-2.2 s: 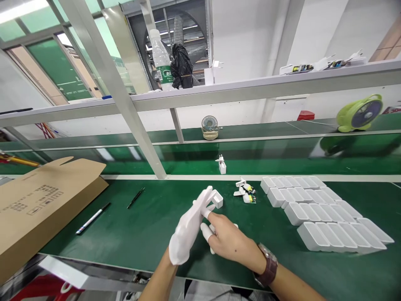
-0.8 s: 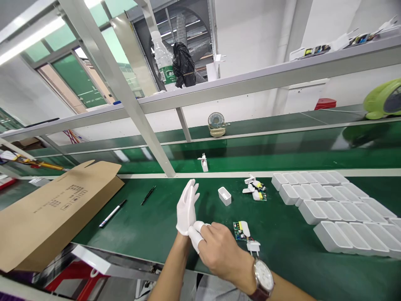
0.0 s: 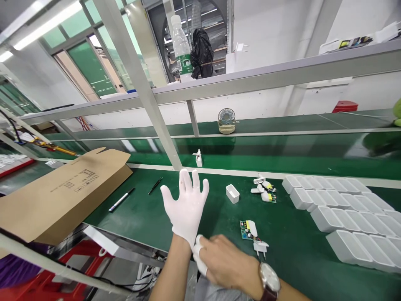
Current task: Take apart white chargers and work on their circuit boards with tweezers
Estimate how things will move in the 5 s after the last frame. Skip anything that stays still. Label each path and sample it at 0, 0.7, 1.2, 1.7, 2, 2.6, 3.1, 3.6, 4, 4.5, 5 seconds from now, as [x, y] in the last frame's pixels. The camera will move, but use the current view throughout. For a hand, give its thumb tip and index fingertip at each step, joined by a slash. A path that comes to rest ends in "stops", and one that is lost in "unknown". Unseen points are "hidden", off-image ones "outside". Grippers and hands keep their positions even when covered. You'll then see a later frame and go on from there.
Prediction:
black tweezers: [155, 186] [155, 186] [155, 186] [155, 186] [155, 186] [155, 186] [158, 185] [201, 196] [278, 217] [259, 225] [266, 214]
charger circuit board with white plug: [249, 230] [249, 230] [249, 230] [249, 230] [249, 230] [249, 230] [249, 230] [249, 230] [249, 230] [247, 226] [248, 211]
left hand: [167, 187]/[181, 172] [212, 188]/[208, 179] [193, 198]/[198, 173] [232, 242]/[224, 192] [187, 196]/[187, 185] [247, 241]/[246, 214] [164, 188]/[159, 186] [194, 195]/[193, 199] [248, 235]/[241, 210] [246, 214]/[249, 211] [256, 214]/[257, 203]
right hand: [204, 259]/[205, 258] [210, 233]/[210, 244] [207, 233]/[203, 219] [216, 223]/[214, 198] [272, 212]/[267, 199] [255, 254]/[252, 225] [268, 246]/[264, 216] [246, 233]/[238, 206] [269, 219]/[261, 206] [251, 227]/[249, 215] [263, 215]/[262, 201]

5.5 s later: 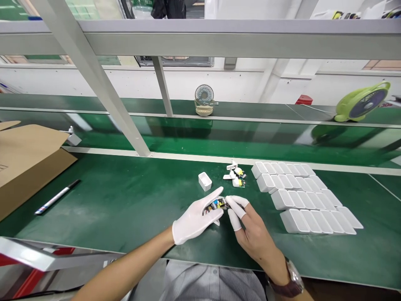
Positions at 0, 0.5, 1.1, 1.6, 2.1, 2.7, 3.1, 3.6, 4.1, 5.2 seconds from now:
charger circuit board with white plug: [214, 207] [219, 208] [222, 211] [220, 218] [218, 218] [215, 218] [215, 219] stops
left hand: [222, 212]/[222, 188] [227, 214]/[224, 188] [225, 214]/[223, 192] [226, 217]/[228, 202] [231, 222]/[226, 205] [225, 218]/[224, 209] [226, 222]/[223, 209] [225, 223]/[225, 215] [223, 220]/[224, 214] [224, 222]/[224, 211]
right hand: [234, 216]/[227, 198] [233, 214]/[229, 196] [234, 218]/[226, 202] [237, 224]/[228, 222] [237, 228]/[229, 227] [234, 230]/[223, 224] [229, 227]/[223, 226] [231, 230]/[230, 241] [234, 225]/[232, 235] [234, 224]/[235, 235]

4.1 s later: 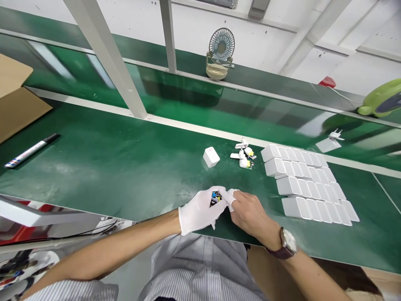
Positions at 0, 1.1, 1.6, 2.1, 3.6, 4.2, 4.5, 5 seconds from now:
charger circuit board with white plug: [216, 198] [216, 200] [218, 200] [217, 202] [216, 205] [181, 202] stops
left hand: [226, 200]/[226, 192] [228, 201]/[227, 190] [228, 203]/[226, 190] [229, 206]/[228, 193] [227, 208]/[223, 190] [167, 184]/[190, 183] [167, 182]/[196, 188] [168, 181]/[194, 185]
right hand: [236, 205]/[232, 214] [238, 204]/[236, 214] [241, 208]/[237, 218] [240, 211]/[239, 224] [238, 214]/[239, 229] [222, 193]/[221, 193] [212, 186]/[210, 189] [210, 185]/[206, 181]

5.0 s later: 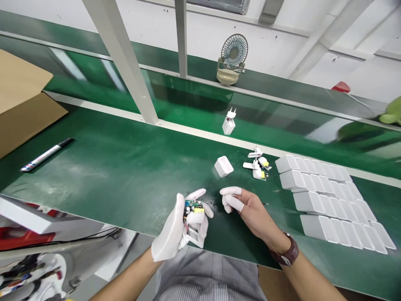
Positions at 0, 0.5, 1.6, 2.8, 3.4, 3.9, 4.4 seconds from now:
charger circuit board with white plug: [194, 212] [210, 225] [214, 228] [279, 237] [299, 247] [299, 247] [291, 256]
charger circuit board with white plug: [264, 162] [264, 162] [264, 162] [264, 162] [267, 159] [294, 193] [286, 205]
left hand: [182, 192]/[208, 195] [192, 202]/[221, 202] [204, 205]/[222, 200] [278, 202]/[274, 183] [275, 164]/[262, 156] [281, 202]/[313, 169] [274, 218]/[299, 184]
right hand: [226, 197]/[220, 192] [236, 223]/[228, 218] [249, 231]/[239, 219] [297, 251]/[294, 212] [318, 262]/[316, 221] [315, 261]/[318, 221] [309, 269]/[310, 225]

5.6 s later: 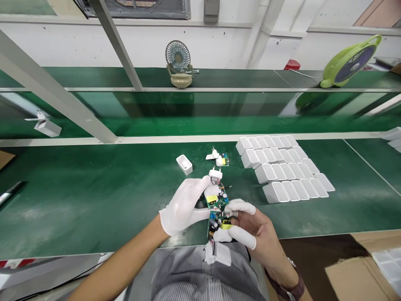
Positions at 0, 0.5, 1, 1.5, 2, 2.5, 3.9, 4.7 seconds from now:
charger circuit board with white plug: [220, 226] [220, 224] [221, 227] [219, 231] [212, 225] stops
charger circuit board with white plug: [216, 196] [211, 191] [205, 192] [199, 204] [200, 209] stops
left hand: [216, 208]/[211, 179] [212, 203]/[212, 180] [201, 195]/[207, 175] [202, 186]/[219, 198] [207, 190]/[222, 204] stops
right hand: [232, 230]/[232, 210] [231, 227]/[232, 208] [234, 232]/[234, 212] [233, 235]/[232, 214] [224, 227]/[224, 208] [224, 227]/[222, 207] [224, 228]/[220, 212] [224, 228]/[222, 212]

